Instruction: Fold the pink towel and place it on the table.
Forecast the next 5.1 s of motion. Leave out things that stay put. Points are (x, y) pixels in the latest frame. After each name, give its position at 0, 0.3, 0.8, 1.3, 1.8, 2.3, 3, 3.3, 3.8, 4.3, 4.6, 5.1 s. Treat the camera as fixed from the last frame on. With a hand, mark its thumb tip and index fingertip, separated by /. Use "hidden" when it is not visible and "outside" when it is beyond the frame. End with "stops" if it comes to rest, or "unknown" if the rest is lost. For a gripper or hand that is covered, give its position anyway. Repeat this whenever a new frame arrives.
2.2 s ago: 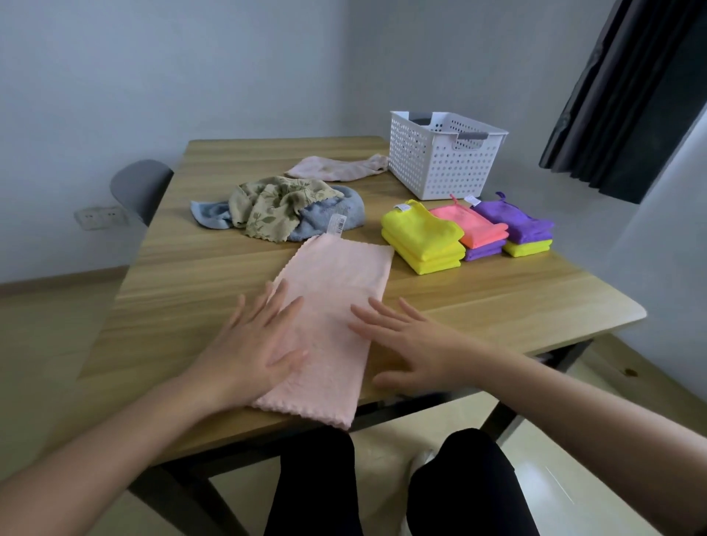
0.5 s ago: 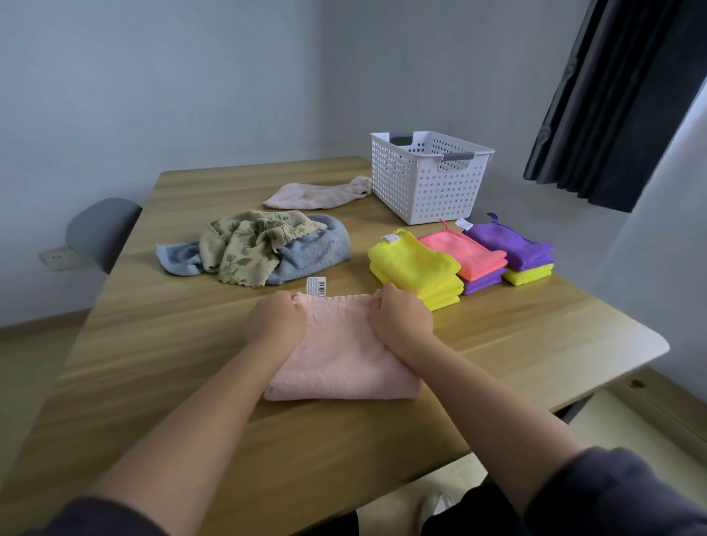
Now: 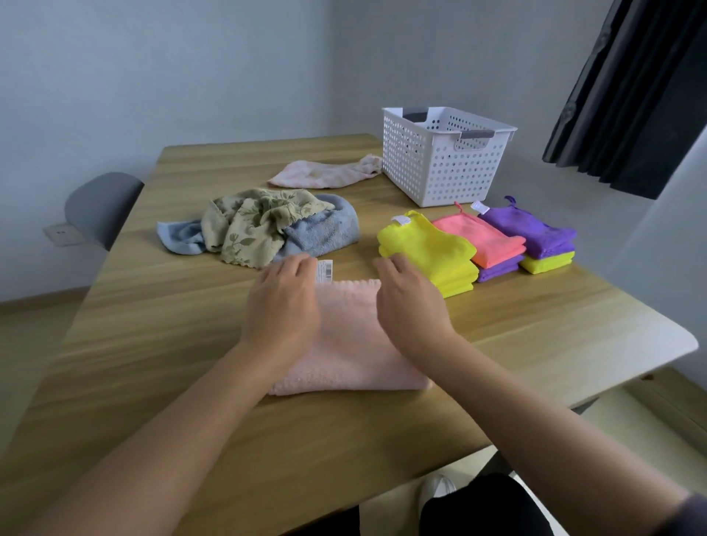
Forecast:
pink towel with scalloped edge: (348, 337) (344, 336) (347, 336) (359, 366) (375, 420) (369, 380) (362, 361) (364, 361) (362, 364) (359, 369) (333, 372) (358, 366)
left hand: (301, 284)/(310, 255) (330, 323)/(319, 286) (339, 325)/(327, 289) (356, 430)/(350, 342) outside/(368, 431) (316, 375)/(312, 387) (299, 331)/(289, 332) (307, 328)/(288, 321) (352, 376)/(336, 312) (342, 420)/(332, 328) (310, 407)/(281, 320) (279, 368)/(273, 312)
right hand: (391, 287)/(383, 279) (350, 331)/(359, 294) (354, 329)/(362, 292) (370, 447)/(367, 357) (452, 479)/(408, 435) (439, 369)/(440, 386) (426, 334)/(431, 326) (430, 335)/(430, 306) (382, 372)/(381, 322) (384, 395)/(374, 331) (341, 407)/(302, 343) (349, 403)/(312, 353)

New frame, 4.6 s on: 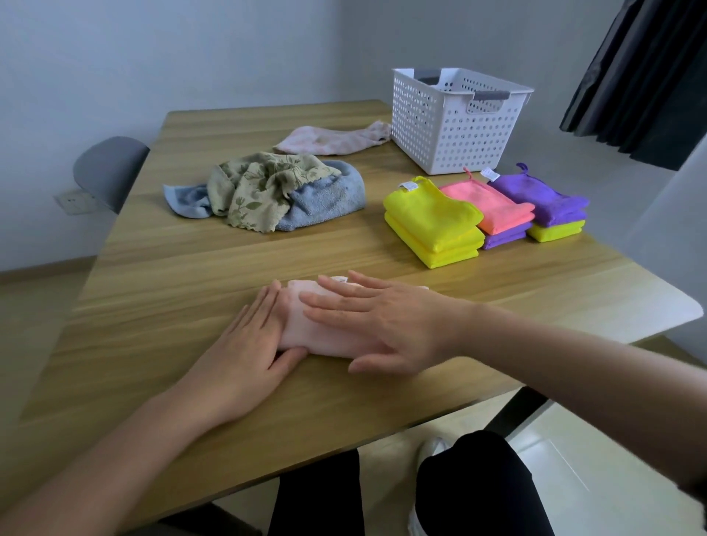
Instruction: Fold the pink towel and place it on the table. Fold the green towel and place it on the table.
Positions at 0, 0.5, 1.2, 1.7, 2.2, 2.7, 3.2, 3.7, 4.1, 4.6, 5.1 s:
pink towel with scalloped edge: (337, 329) (361, 327) (541, 307) (602, 283) (603, 272) (603, 267) (614, 267) stops
green leaf-print towel: (263, 187) (263, 187) (263, 187) (263, 187) (263, 187) (263, 187) (263, 187) (263, 187) (260, 175) (299, 194) (316, 232)
left hand: (313, 355)/(286, 278) (285, 322)/(279, 270) (384, 291)/(370, 253) (382, 290)/(371, 253) (382, 290)/(371, 252) (382, 290)/(373, 252) (378, 288)/(370, 253) (297, 252)/(290, 226) (295, 201)/(293, 183) (296, 158)/(303, 131) (288, 227)/(293, 224)
right hand: (343, 358)/(306, 298) (351, 356)/(316, 310) (542, 319)/(517, 276) (591, 288)/(580, 248) (596, 281)/(579, 242) (592, 279)/(577, 239) (533, 302)/(517, 253) (347, 263)/(336, 246) (336, 227)/(330, 211) (315, 228)/(342, 180) (353, 213)/(347, 217)

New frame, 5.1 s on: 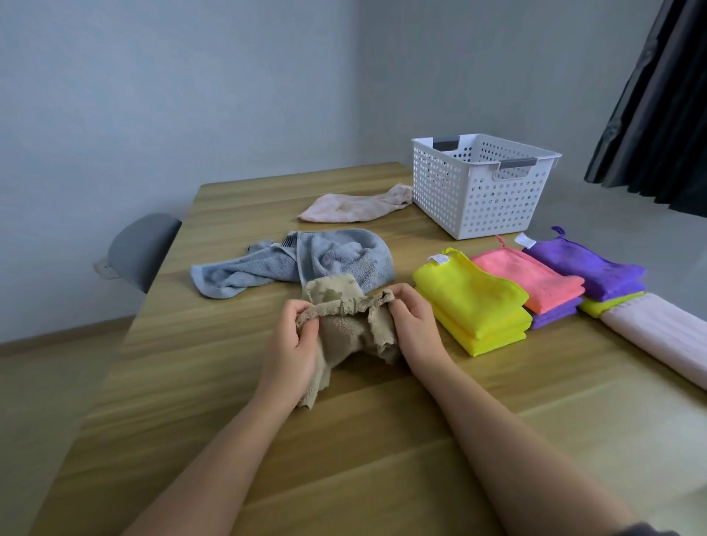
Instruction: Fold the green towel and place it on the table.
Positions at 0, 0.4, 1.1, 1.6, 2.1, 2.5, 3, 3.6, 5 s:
green leaf-print towel: (346, 326) (332, 329) (336, 319) (376, 400) (369, 454) (356, 456) (356, 456) (346, 480) (326, 392)
left hand: (315, 317)/(320, 313) (306, 309)/(312, 312) (267, 308)/(265, 313) (241, 248)/(242, 244) (346, 366)/(329, 328) (337, 379)/(323, 337) (324, 438)/(315, 375) outside/(326, 514) (233, 357)/(227, 375)
right hand: (384, 298)/(378, 304) (355, 336)/(349, 290) (435, 278)/(427, 284) (513, 236)/(499, 242) (398, 366)/(394, 328) (395, 372)/(399, 337) (388, 391)/(389, 338) outside/(459, 489) (433, 331)/(429, 329)

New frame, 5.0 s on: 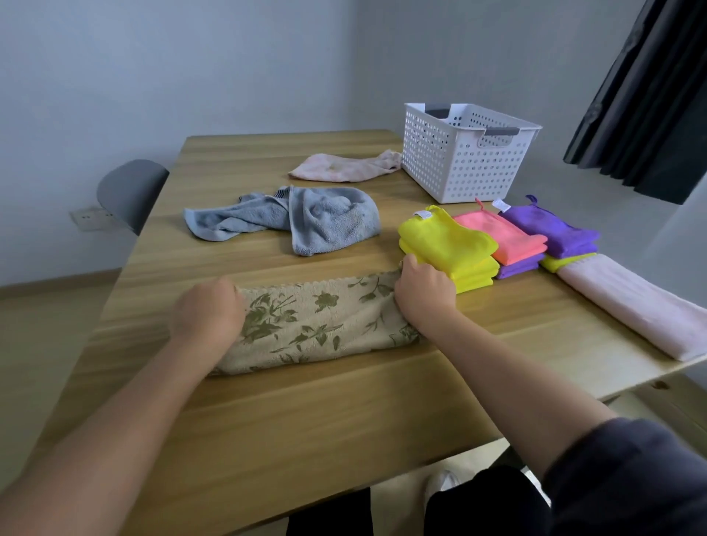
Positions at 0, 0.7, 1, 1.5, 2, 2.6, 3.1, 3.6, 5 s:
green leaf-print towel: (315, 320) (328, 319) (328, 319) (328, 326) (342, 379) (367, 341) (383, 379) (387, 378) (362, 314)
left hand: (230, 286)/(224, 302) (307, 323)/(282, 284) (325, 308)/(306, 267) (305, 317)/(276, 285) (334, 348)/(329, 307) (367, 355)/(356, 300) (381, 508)/(392, 391) (364, 411)/(383, 398) (314, 269)/(312, 248)
right hand: (412, 274)/(408, 274) (344, 321)/(352, 283) (348, 307)/(353, 274) (362, 315)/(361, 284) (358, 322)/(370, 302) (378, 321)/(374, 279) (457, 469)/(419, 391) (446, 398)/(427, 396) (403, 266)/(399, 250)

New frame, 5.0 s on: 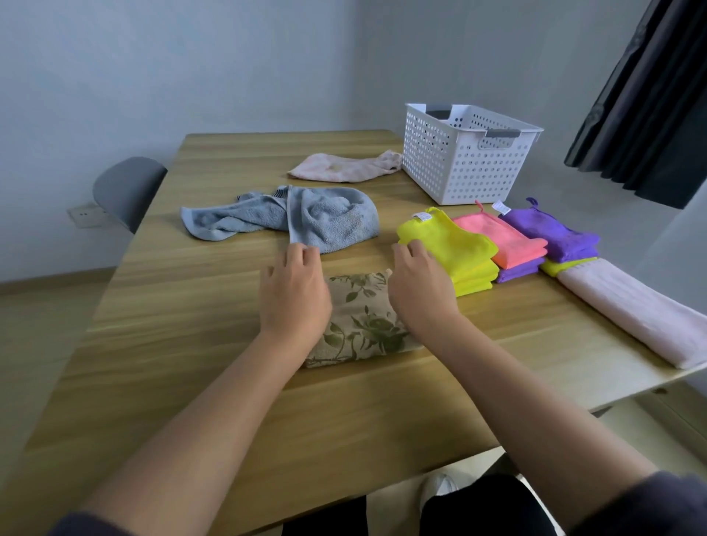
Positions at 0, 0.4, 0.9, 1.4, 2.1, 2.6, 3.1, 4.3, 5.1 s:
green leaf-print towel: (359, 317) (353, 312) (359, 320) (403, 402) (409, 416) (412, 395) (398, 370) (411, 316) (447, 321)
left hand: (311, 271)/(309, 249) (352, 308)/(332, 272) (356, 324)/(342, 285) (405, 405)/(382, 345) (385, 503)/(382, 404) (382, 415)/(382, 398) (351, 340)/(343, 346) (355, 285)/(363, 302) (383, 267)/(409, 289)
right hand: (401, 268)/(397, 252) (360, 308)/(363, 275) (363, 328)/(366, 289) (424, 427)/(408, 350) (466, 452)/(428, 403) (450, 397)/(447, 393) (430, 332)/(445, 344) (455, 294)/(451, 308) (510, 292)/(486, 294)

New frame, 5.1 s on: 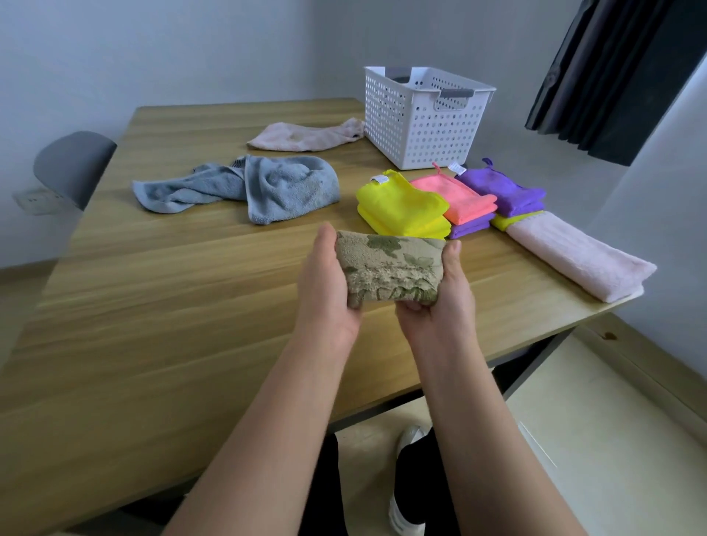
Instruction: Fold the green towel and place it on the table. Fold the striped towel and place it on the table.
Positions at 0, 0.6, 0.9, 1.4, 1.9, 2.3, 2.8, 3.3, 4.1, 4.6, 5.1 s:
green leaf-print towel: (390, 267) (419, 276) (399, 309) (395, 317) (508, 255) (582, 214) (559, 225) stops
blue-gray towel with striped band: (253, 186) (253, 186) (253, 186) (253, 186) (253, 186) (253, 186) (253, 186) (253, 186) (238, 175) (230, 184) (203, 249)
pale pink patterned towel: (306, 137) (306, 137) (306, 137) (306, 137) (306, 137) (306, 137) (306, 137) (306, 137) (299, 132) (296, 142) (292, 181)
left hand: (328, 219)/(353, 239) (372, 278)/(371, 263) (349, 330)/(364, 302) (386, 335)/(391, 277) (461, 243)/(483, 232) (558, 190)/(576, 182) (508, 227)/(545, 185) (311, 184)/(307, 154) (280, 160)/(282, 152) (268, 173)/(268, 161) (247, 230)/(255, 215)
right hand: (449, 238)/(425, 240) (467, 282)/(472, 280) (499, 329)/(480, 335) (412, 344)/(402, 288) (557, 294)/(530, 251) (629, 267)/(603, 233) (590, 249)/(588, 210) (366, 192)/(352, 154) (292, 158)/(300, 139) (291, 169)/(293, 162) (277, 229)/(280, 227)

